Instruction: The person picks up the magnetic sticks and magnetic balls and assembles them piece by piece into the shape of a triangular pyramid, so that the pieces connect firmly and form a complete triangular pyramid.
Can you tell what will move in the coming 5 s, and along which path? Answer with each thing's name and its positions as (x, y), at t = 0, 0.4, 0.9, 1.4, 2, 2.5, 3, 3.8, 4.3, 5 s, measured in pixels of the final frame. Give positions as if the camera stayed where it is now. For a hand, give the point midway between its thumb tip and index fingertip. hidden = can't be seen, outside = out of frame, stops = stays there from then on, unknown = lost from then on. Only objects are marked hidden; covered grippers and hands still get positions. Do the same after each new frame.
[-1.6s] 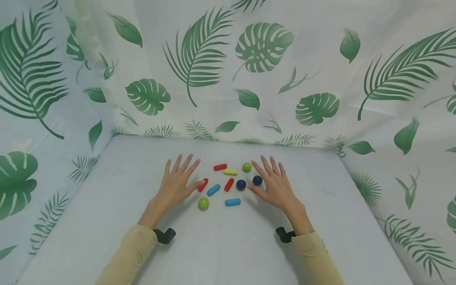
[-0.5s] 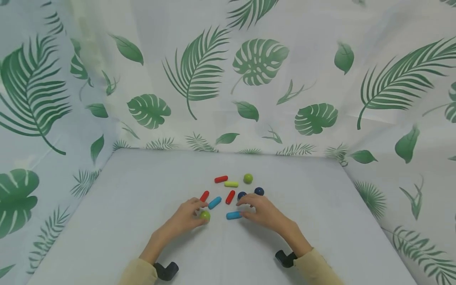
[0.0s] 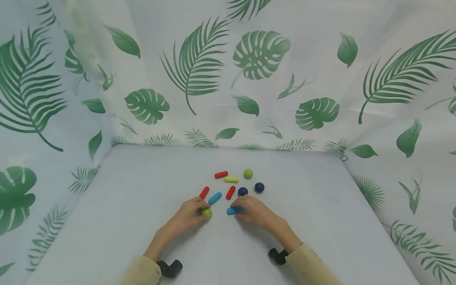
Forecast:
lime green magnetic ball: (207, 214) (207, 212) (210, 212) (210, 210) (210, 210) (210, 210) (210, 211) (210, 211) (211, 210) (215, 208)
light blue magnetic stick: (234, 211) (233, 210) (228, 207) (222, 208) (221, 209) (223, 211) (223, 211) (223, 211) (223, 217) (222, 218)
dark blue magnetic ball: (243, 192) (243, 192) (243, 192) (243, 192) (243, 192) (242, 190) (244, 194) (236, 213) (235, 224) (232, 229)
right hand: (241, 212) (240, 209) (234, 208) (228, 210) (231, 207) (246, 193) (247, 198) (242, 213) (241, 223) (237, 231)

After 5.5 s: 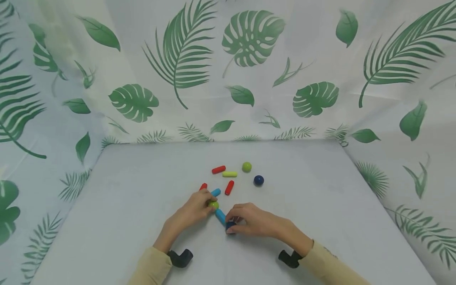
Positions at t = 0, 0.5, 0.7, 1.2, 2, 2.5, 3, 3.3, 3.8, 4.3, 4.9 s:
red magnetic stick: (229, 188) (229, 188) (229, 188) (228, 190) (228, 197) stops
dark blue magnetic ball: (259, 180) (259, 180) (259, 180) (259, 180) (259, 180) (259, 180) (259, 180) (258, 180) (257, 178) (249, 185) (239, 194)
right hand: (235, 226) (243, 199) (242, 195) (239, 190) (237, 196) (235, 199) (239, 191) (246, 181) (260, 180) (254, 187) (245, 195)

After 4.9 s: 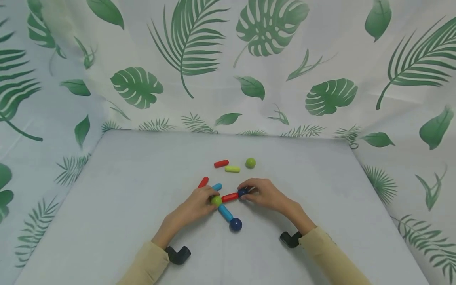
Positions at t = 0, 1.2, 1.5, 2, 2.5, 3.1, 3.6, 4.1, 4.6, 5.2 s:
light blue magnetic stick: (225, 213) (228, 213) (228, 214) (229, 214) (230, 213) (235, 209) (237, 205) stops
dark blue magnetic ball: (236, 225) (239, 223) (241, 224) (242, 224) (243, 219) (249, 213) (251, 207) stops
dark blue magnetic ball: (242, 192) (243, 192) (243, 194) (242, 194) (239, 190) (239, 186) (236, 182) stops
yellow-green magnetic stick: (232, 169) (232, 169) (232, 169) (232, 169) (231, 168) (241, 171) (249, 186) (244, 187) (242, 189) (243, 192)
right hand: (249, 193) (249, 192) (250, 190) (246, 170) (239, 169) (248, 172) (256, 188) (252, 188) (251, 189) (251, 193)

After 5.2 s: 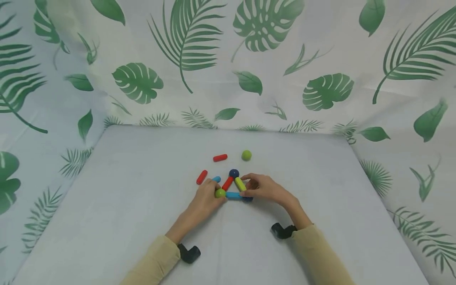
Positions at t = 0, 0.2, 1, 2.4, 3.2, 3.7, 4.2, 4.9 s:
light blue magnetic stick: (217, 180) (217, 180) (219, 178) (232, 173) stops
red magnetic stick: (220, 158) (220, 158) (220, 158) hidden (222, 157) (220, 157) (222, 168) (239, 193)
left hand: (231, 195) (232, 193) (228, 177) (236, 167) (231, 157) (229, 157) (232, 167) (247, 192)

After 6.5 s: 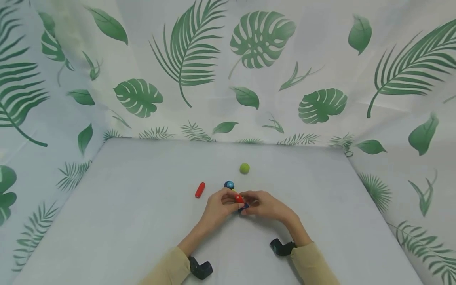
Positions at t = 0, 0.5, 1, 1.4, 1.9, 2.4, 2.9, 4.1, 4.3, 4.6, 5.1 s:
red magnetic stick: (200, 190) (200, 190) (200, 190) (200, 190) (204, 186) (219, 192) (221, 197) stops
lime green magnetic ball: (244, 168) (244, 168) (244, 168) (244, 168) (244, 168) (244, 168) (244, 168) (243, 167) (242, 167) (239, 171) (235, 177)
left hand: (248, 200) (246, 197) (245, 196) (219, 187) (212, 189) (227, 190) (228, 199) (226, 206) stops
right hand: (247, 204) (247, 202) (246, 203) (246, 202) (246, 202) (246, 201) (247, 202) (249, 168) (248, 167) (246, 171) (241, 178)

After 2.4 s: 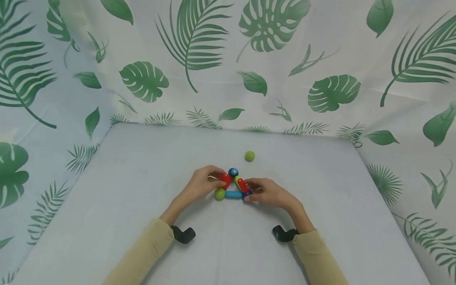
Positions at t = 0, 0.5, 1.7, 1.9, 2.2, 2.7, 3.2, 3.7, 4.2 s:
lime green magnetic ball: (249, 156) (249, 156) (248, 156) (248, 156) (244, 159) (241, 165) (236, 173) stops
left hand: (232, 178) (233, 187) (231, 194) stops
right hand: (251, 190) (252, 190) (254, 157) (253, 156) (251, 160) (247, 166) (242, 174) stops

